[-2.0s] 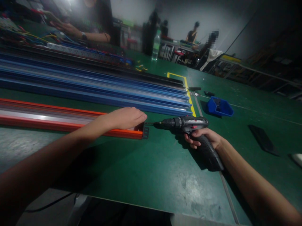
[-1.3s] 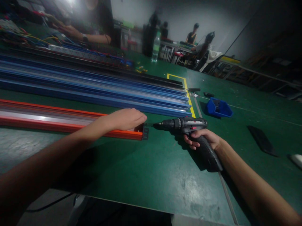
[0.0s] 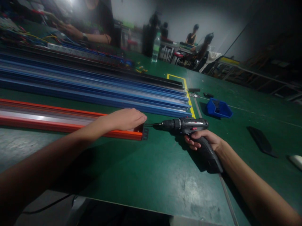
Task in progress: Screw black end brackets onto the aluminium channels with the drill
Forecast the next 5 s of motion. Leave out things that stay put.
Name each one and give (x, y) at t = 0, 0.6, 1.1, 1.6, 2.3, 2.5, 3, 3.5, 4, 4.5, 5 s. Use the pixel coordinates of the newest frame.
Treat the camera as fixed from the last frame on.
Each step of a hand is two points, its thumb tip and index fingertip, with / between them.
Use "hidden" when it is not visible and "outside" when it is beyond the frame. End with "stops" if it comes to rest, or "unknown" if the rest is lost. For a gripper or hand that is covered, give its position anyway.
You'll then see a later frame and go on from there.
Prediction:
orange aluminium channel: (73, 120) (73, 121) (73, 121) (72, 120) (72, 121) (71, 121) (72, 121) (72, 121) (73, 121) (69, 121) (49, 120)
left hand: (143, 122)/(138, 125) (143, 122)/(138, 125) (143, 121)/(138, 125) (143, 121)/(138, 125) (143, 122)/(138, 125) (143, 122)/(138, 125) (143, 122)/(138, 125) (144, 120)/(138, 125) (144, 120)/(138, 125) (144, 121)/(138, 125) (146, 115)/(139, 122)
right hand: (193, 137)/(189, 140) (193, 138)/(189, 140) (193, 137)/(187, 139) (192, 137)/(186, 139) (193, 137)/(187, 139) (193, 137)/(188, 139) (193, 137)/(188, 140) (193, 138)/(189, 140) (193, 138)/(189, 140) (192, 137)/(185, 140) (192, 137)/(181, 137)

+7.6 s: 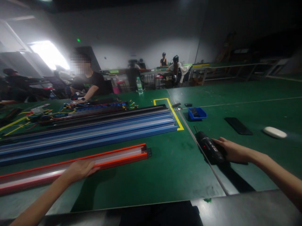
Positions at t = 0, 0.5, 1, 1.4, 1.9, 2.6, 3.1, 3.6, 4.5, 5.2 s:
orange aluminium channel: hidden (96, 163) (108, 160) (110, 161) (109, 160) (100, 163) stops
blue aluminium channel: (93, 144) (93, 144) (93, 144) (93, 144) (93, 144) (93, 144) (95, 146) (96, 147) (98, 150) (99, 151)
right hand: (222, 152)/(210, 142) (221, 152)/(209, 136) (169, 172)/(164, 151) (172, 172)/(168, 151) (179, 169)/(173, 150) (163, 138)/(166, 127) (164, 137)/(166, 127) (166, 136)/(167, 130) (167, 136)/(173, 142) (166, 136)/(173, 143)

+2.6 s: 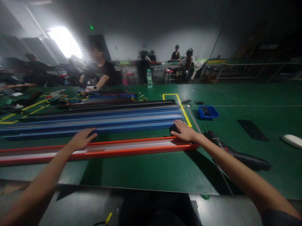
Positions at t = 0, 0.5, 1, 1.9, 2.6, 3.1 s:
blue aluminium channel: (104, 131) (105, 133) (106, 134) (107, 137) (109, 138) (112, 138)
left hand: (96, 134)/(96, 130) (96, 134)/(94, 134) (95, 134)/(93, 136) (93, 136)/(87, 142) (92, 135)/(89, 138) (97, 130)/(93, 131)
right hand: (171, 132)/(173, 122) (172, 132)/(174, 123) (174, 131)/(175, 126) (174, 131)/(179, 138) (174, 131)/(180, 138) (178, 123)/(180, 130)

